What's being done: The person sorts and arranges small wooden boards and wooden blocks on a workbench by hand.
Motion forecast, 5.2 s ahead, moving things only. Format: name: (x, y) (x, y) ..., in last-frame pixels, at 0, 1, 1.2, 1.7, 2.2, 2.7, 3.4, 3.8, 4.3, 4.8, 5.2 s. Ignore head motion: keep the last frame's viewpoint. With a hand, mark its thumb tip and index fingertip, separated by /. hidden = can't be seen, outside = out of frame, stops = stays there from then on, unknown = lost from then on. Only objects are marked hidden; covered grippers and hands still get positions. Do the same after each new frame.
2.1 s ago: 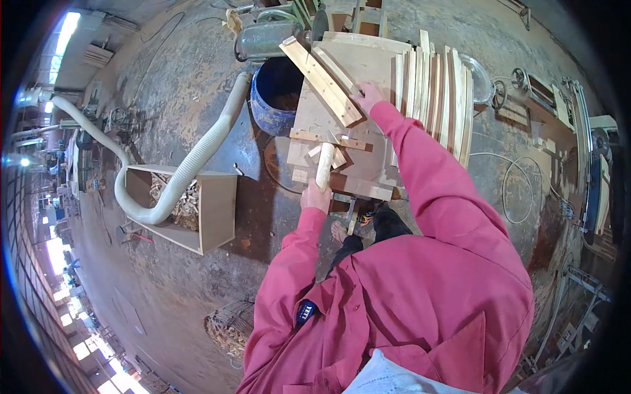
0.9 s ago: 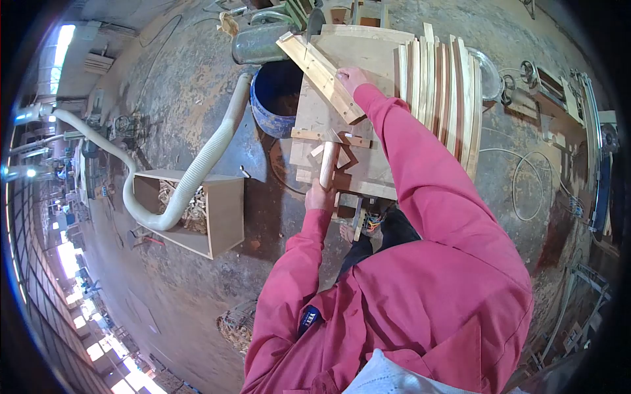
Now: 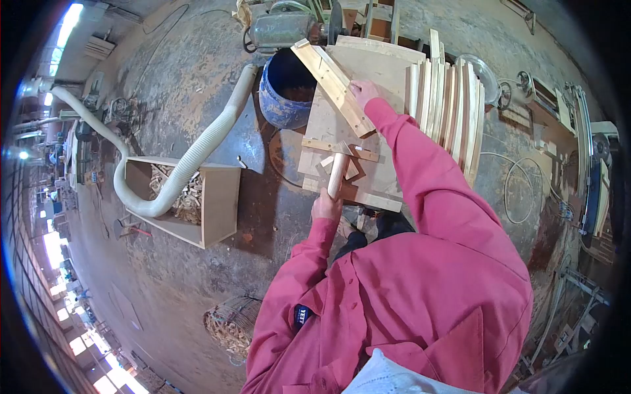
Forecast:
plywood sliding saw table with wooden handle: (357, 128) (362, 97) (361, 105) (358, 128) (358, 117) (362, 96) (358, 124) (358, 118) (362, 97) (362, 116) (356, 128)
short pale wooden strip: (337, 70) (347, 51) (350, 55) (336, 69) (332, 55) (345, 48) (336, 65) (329, 54) (340, 42) (340, 60) (331, 66)
left hand: (339, 198)/(328, 195) (346, 164)/(334, 164) (345, 172)/(333, 171) (340, 198)/(328, 195) (342, 188)/(330, 184) (345, 166)/(334, 165) (341, 196)/(329, 193) (342, 192)/(330, 190) (346, 167)/(335, 164) (341, 189)/(330, 186) (339, 202)/(328, 199)
right hand: (350, 86)/(350, 83) (357, 56)/(357, 55) (364, 68)/(368, 66) (348, 85)/(349, 81) (344, 68)/(345, 66) (352, 53)/(355, 52) (346, 78)/(347, 76) (341, 66)/(341, 65) (345, 47)/(346, 47) (348, 69)/(351, 65) (339, 77)/(342, 77)

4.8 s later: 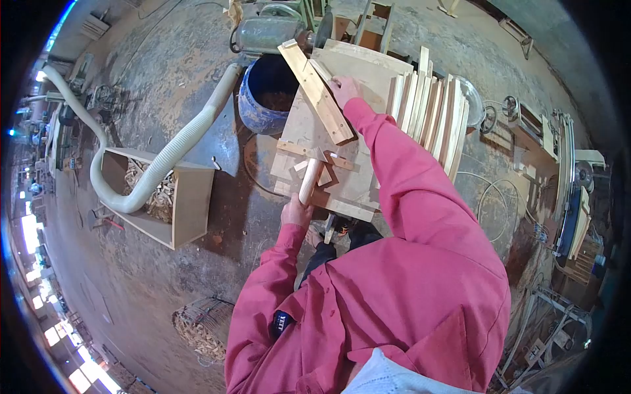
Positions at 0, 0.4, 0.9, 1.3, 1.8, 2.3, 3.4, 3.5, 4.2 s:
plywood sliding saw table with wooden handle: (337, 132) (330, 144) (333, 133) (339, 111) (346, 122) (325, 148) (337, 155) (337, 154) (331, 153)
short pale wooden strip: (322, 73) (312, 78) (312, 61) (321, 48) (334, 65) hidden hidden hidden hidden
pale wooden strip: hidden hidden (392, 83) (392, 83) (392, 83) (392, 83) (392, 83) (389, 173) (354, 130)
left hand: (310, 204)/(299, 200) (307, 217)/(296, 213) (310, 207)/(300, 204) (317, 181)/(306, 178) (314, 194)/(303, 188) (305, 218)/(296, 212) (307, 223)/(295, 218) stops
right hand: (329, 83)/(333, 78) (319, 90)/(322, 90) (316, 71)/(317, 72) (324, 53)/(326, 54) (335, 71)/(340, 68) (221, 139)/(216, 117) (374, 172)/(392, 152) (372, 171)/(387, 151) (357, 141)/(360, 126)

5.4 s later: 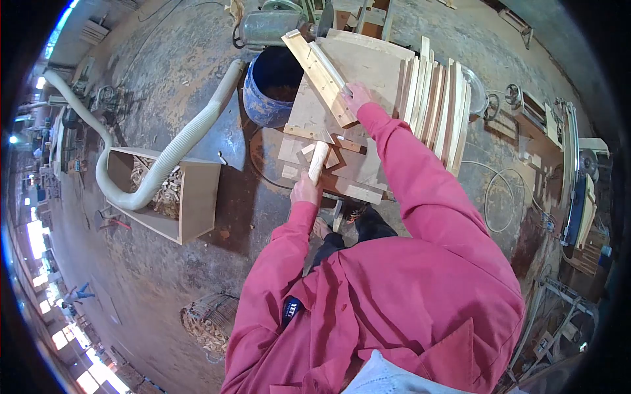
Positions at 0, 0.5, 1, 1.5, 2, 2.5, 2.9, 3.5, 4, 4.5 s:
plywood sliding saw table with wooden handle: (340, 116) (346, 100) (339, 128) (334, 133) (342, 109) (352, 116) (332, 134) (324, 145) (333, 134) (340, 110)
pale wooden strip: (331, 71) (339, 59) (334, 81) (320, 74) (327, 55) (346, 65) (336, 79) (318, 85) (314, 71) (323, 52)
left hand: (319, 180)/(307, 179) (323, 161)/(311, 160) (317, 188)/(305, 187) (315, 195)/(304, 194) (322, 170)/(310, 170) (319, 172)/(315, 170) (309, 197)/(302, 190) (307, 212)/(297, 206) (315, 202)/(303, 199) (322, 175)/(310, 173)
right hand: (342, 93)/(346, 88) (349, 79)/(352, 75) (349, 102)/(351, 96) (334, 92)/(336, 89) (340, 70)/(340, 68) (352, 69)/(358, 64) (346, 96)/(353, 87) (331, 102)/(336, 100) (326, 86)/(329, 83) (333, 64)/(334, 63)

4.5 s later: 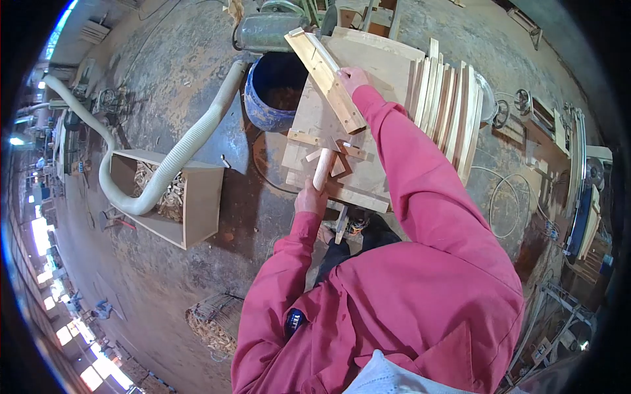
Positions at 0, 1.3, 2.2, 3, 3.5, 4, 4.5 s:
plywood sliding saw table with wooden handle: (345, 122) (335, 141) (352, 114) (335, 142) (349, 118) (353, 114) (338, 142)
pale wooden strip: (326, 58) (319, 71) (341, 58) (316, 67) (322, 50) (339, 52) (319, 73)
left hand: (325, 191)/(313, 188) (321, 210)/(309, 207) (327, 184)/(315, 183) (321, 211)/(309, 209) (326, 190)/(314, 186) (326, 184)/(314, 183) (319, 211)/(308, 208)
right hand: (337, 72)/(338, 70) (328, 82)/(330, 80) (348, 66)/(353, 62) (326, 79)/(327, 76) (331, 61)/(331, 61) (344, 60)/(350, 55) (325, 82)/(327, 80)

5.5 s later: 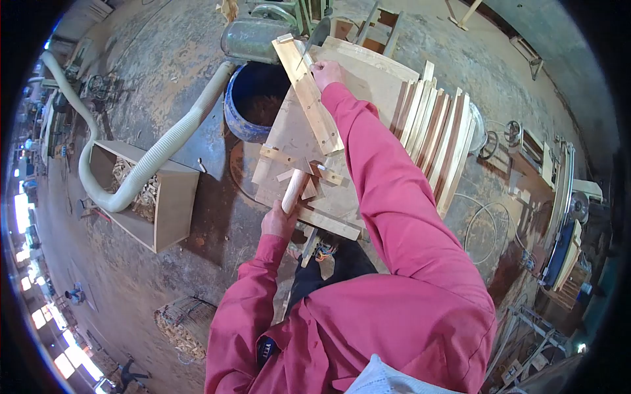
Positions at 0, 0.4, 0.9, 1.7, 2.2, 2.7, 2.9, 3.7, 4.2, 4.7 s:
plywood sliding saw table with wooden handle: (327, 140) (329, 150) (305, 180) (310, 202) (310, 202) (324, 196) (319, 194) (308, 186) (315, 166) (329, 146)
pale wooden strip: (309, 59) (331, 80) hidden hidden hidden hidden hidden hidden hidden hidden
long pale wooden strip: (399, 108) (399, 108) (399, 108) (399, 108) (399, 108) (376, 139) (356, 127) (331, 99) (330, 88) (330, 76)
left hand: (297, 210)/(283, 208) (294, 214)/(285, 209) (289, 233)/(281, 226) (223, 324)/(197, 305) (269, 273)/(254, 258) (276, 268)/(264, 256) (277, 267)/(265, 256) (284, 247)/(269, 244) (288, 233)/(274, 231) (294, 214)/(279, 212)
right hand: (309, 67)/(313, 67) (336, 75)/(331, 73) (162, 150)/(158, 122) (213, 302)/(195, 288) (339, 240)/(357, 219) (369, 216)/(376, 198) (357, 209)/(357, 189) (321, 154)/(325, 139) (326, 133)/(328, 119) (336, 114)/(338, 102)

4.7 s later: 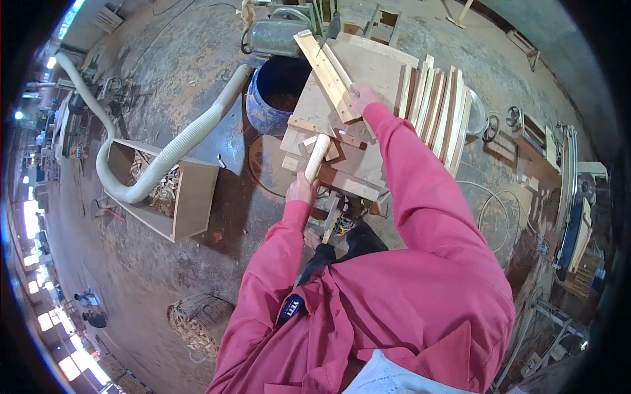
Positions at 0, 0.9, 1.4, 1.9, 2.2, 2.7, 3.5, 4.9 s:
plywood sliding saw table with wooden handle: (347, 114) (329, 143) (343, 119) (344, 120) (337, 136) (329, 141) (345, 113) (342, 117)
long pale wooden strip: (341, 73) (320, 87) (333, 69) (342, 72) (330, 90) (320, 83) (341, 69) (328, 61)
left hand: (317, 179)/(303, 179) (306, 211)/(294, 210) (315, 187)/(301, 186) (315, 186)/(301, 187) (311, 203)/(296, 203) (307, 211)/(294, 209) (317, 183)/(303, 181) (314, 187)/(302, 187)
right hand: (351, 92)/(352, 83) (333, 103)/(335, 98) (342, 83)/(342, 79) (352, 86)/(355, 81) (345, 106)/(346, 103) (330, 93)/(331, 89) (349, 70)/(351, 69) (332, 70)/(333, 69)

